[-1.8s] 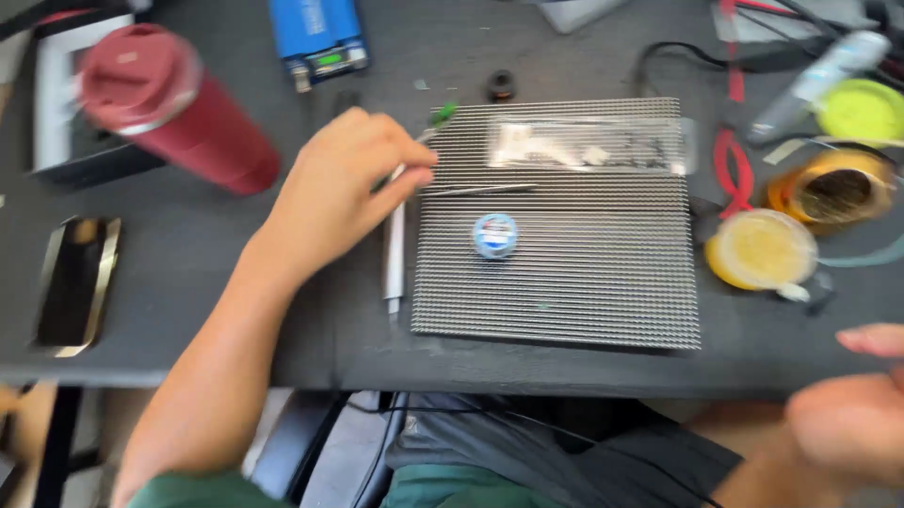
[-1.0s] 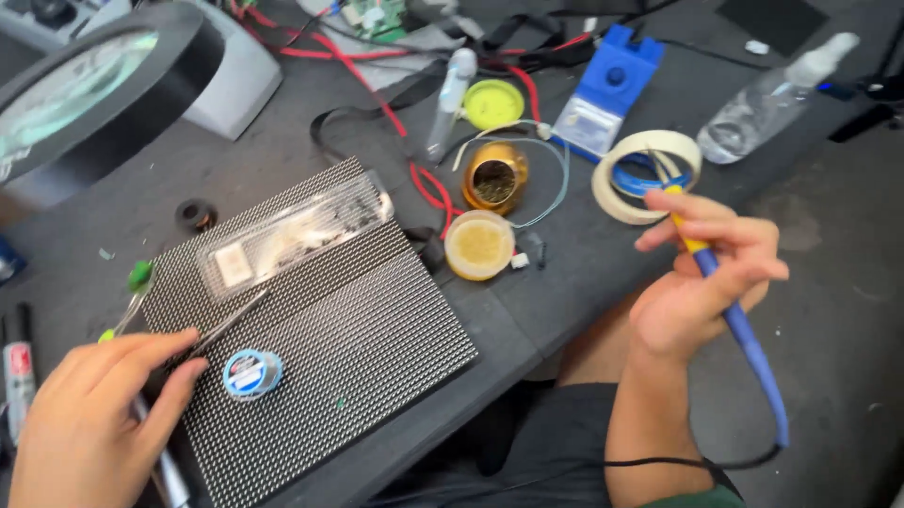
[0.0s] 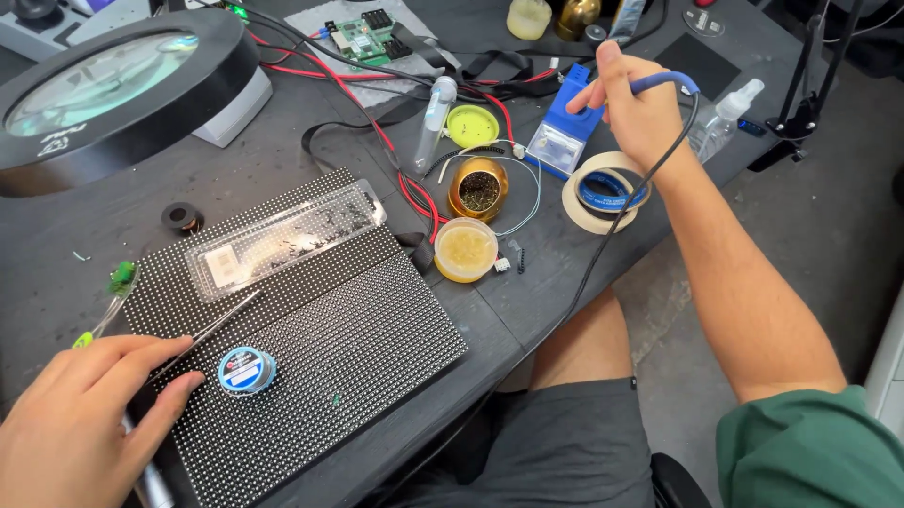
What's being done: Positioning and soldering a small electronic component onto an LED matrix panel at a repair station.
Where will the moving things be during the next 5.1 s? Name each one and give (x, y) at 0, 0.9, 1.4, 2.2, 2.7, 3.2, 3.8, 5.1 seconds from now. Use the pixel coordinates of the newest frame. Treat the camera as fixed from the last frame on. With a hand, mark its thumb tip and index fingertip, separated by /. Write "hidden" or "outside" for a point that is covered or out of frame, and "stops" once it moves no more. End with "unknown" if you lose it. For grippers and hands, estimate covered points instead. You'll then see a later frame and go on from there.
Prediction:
blue and yellow soldering iron: (629, 87) (569, 115) (562, 135) stops
silver metal tweezers: (209, 329) (209, 329) (209, 329) (210, 322) hidden hidden (187, 459) (281, 420)
long black strip of LED component tape: hidden hidden hidden hidden hidden (481, 346) (365, 395) (406, 394)
left hand: (192, 376)/(184, 337) (189, 396)/(179, 351) (178, 387)/(178, 359) (191, 374)/(201, 329) unknown
right hand: (605, 46)/(591, 114) (553, 132)/(573, 84) (469, 144)/(467, 133) (448, 146)/(456, 150) (487, 68)/(480, 61) (459, 351)/(466, 332) (361, 412)/(356, 382) (385, 402)/(377, 378)

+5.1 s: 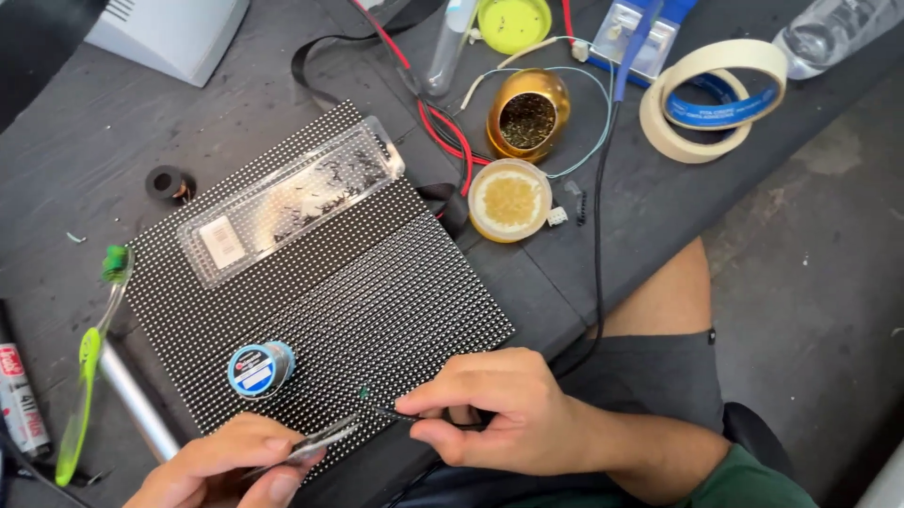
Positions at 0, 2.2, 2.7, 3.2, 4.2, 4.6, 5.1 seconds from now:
silver metal tweezers: (297, 450) hidden hidden (300, 507) (287, 494) (288, 485) outside
long black strip of LED component tape: (441, 421) hidden (674, 192) (578, 280) (379, 462) (382, 457) (383, 495)
short black strip of LED component tape: (581, 206) (608, 210) hidden hidden (535, 256) stops
right hand: (415, 429)/(403, 404) (606, 233)/(617, 205) (658, 168)/(653, 180) (664, 291)/(638, 302) (401, 477)/(388, 450) (401, 477)/(394, 444) outside/(375, 462)

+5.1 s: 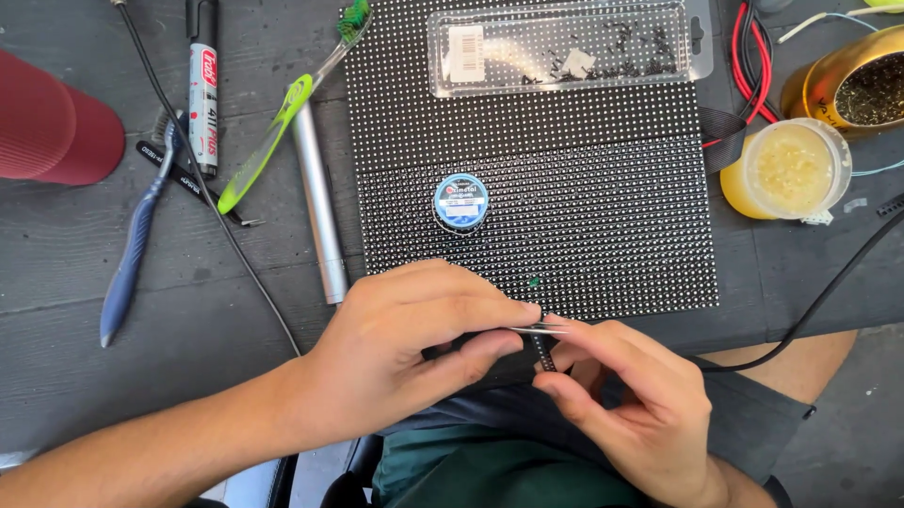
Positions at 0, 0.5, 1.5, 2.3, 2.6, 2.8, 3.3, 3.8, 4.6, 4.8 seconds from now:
long black strip of LED component tape: (547, 360) (556, 394) (567, 393) (563, 395) (561, 396) (563, 398) (563, 393) (557, 386) stops
left hand: (508, 342)/(533, 314) (517, 350)/(524, 342) (504, 343)/(508, 336) (496, 347)/(514, 334) stops
right hand: (543, 381)/(553, 326) (552, 351)/(550, 336) (559, 346)/(559, 343) (553, 343)/(554, 337) (554, 343)/(555, 337) (556, 343)/(557, 336) (558, 345)/(558, 337) (552, 346)/(554, 337) stops

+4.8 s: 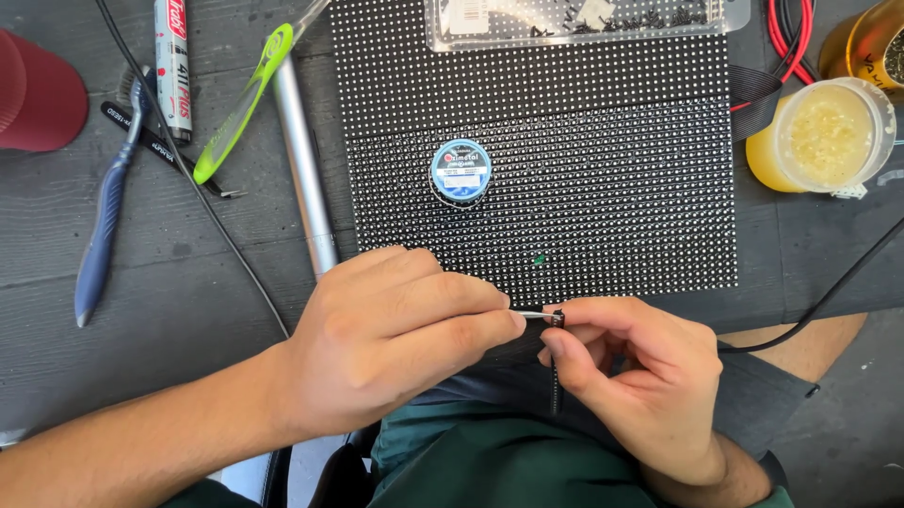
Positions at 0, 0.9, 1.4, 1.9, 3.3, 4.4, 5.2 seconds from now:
silver metal tweezers: (500, 315) (506, 318) (512, 320) (522, 325) (481, 314) (520, 288) hidden
long black strip of LED component tape: (557, 367) (560, 373) (561, 356) (570, 368) hidden outside outside
left hand: (487, 328)/(516, 322) (497, 332)/(519, 324) (509, 338)/(514, 325) (514, 345)/(524, 329) (476, 337)/(503, 320) (511, 314)/(516, 296) unknown
right hand: (551, 334)/(556, 312) (563, 326)/(559, 313) (569, 332)/(562, 316) (575, 330)/(574, 325) (705, 199)/(709, 178) outside outside

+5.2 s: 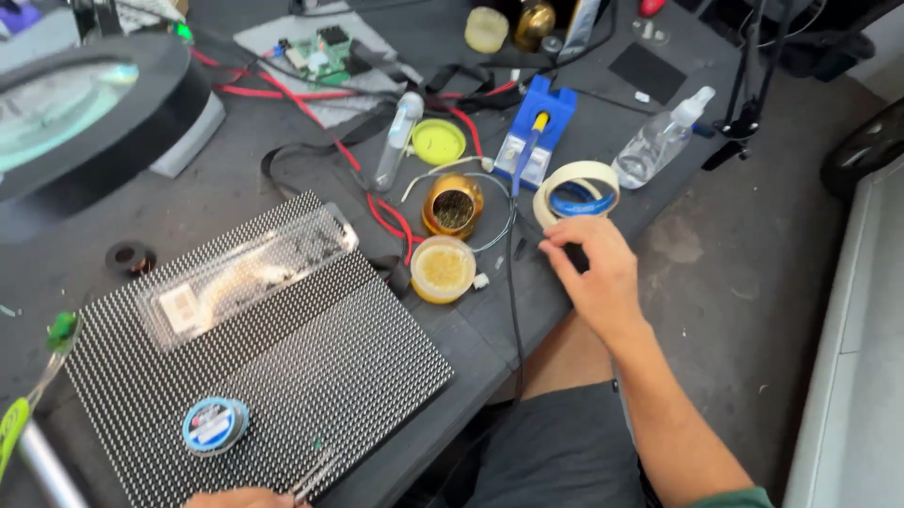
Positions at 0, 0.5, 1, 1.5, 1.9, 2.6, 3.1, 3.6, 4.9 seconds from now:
silver metal tweezers: hidden hidden outside outside (212, 500) (298, 383) (318, 362) (309, 373) outside
long black strip of LED component tape: (551, 258) (533, 240) (533, 240) (533, 240) (533, 240) (533, 240) (533, 240) (533, 240) hidden
right hand: (546, 240)/(554, 243) (491, 437)/(464, 384) (355, 497)/(340, 482) (397, 389)/(398, 397) (387, 353)/(379, 336) (381, 389)/(373, 350) (388, 380)/(378, 339) (379, 377)/(375, 343) (295, 436)/(282, 431)

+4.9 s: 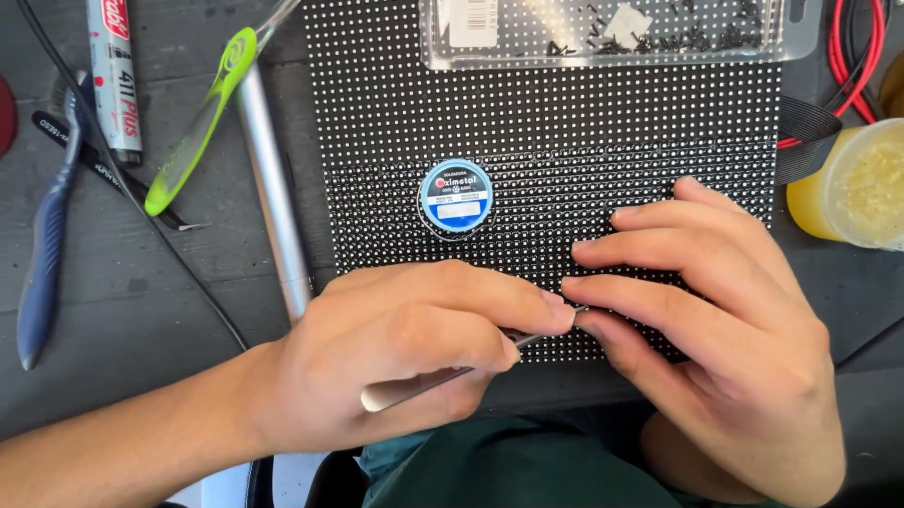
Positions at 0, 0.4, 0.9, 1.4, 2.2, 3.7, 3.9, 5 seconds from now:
silver metal tweezers: (473, 361) (471, 362) (452, 360) (446, 363) (464, 372) (469, 367) (469, 368) (462, 360)
left hand: (495, 367)/(502, 358) (490, 372)/(500, 354) (473, 363)/(509, 344) (485, 344)/(513, 344) (506, 352)/(514, 356) (504, 355)/(515, 358) (506, 354)/(513, 358) (502, 332)/(498, 344)
right hand: (592, 308)/(575, 286) (587, 299)/(573, 283) (584, 298)/(569, 287) (571, 306)/(565, 292) (572, 309)/(561, 289) (575, 307)/(563, 292) (575, 307)/(563, 292) (550, 379)/(573, 284)

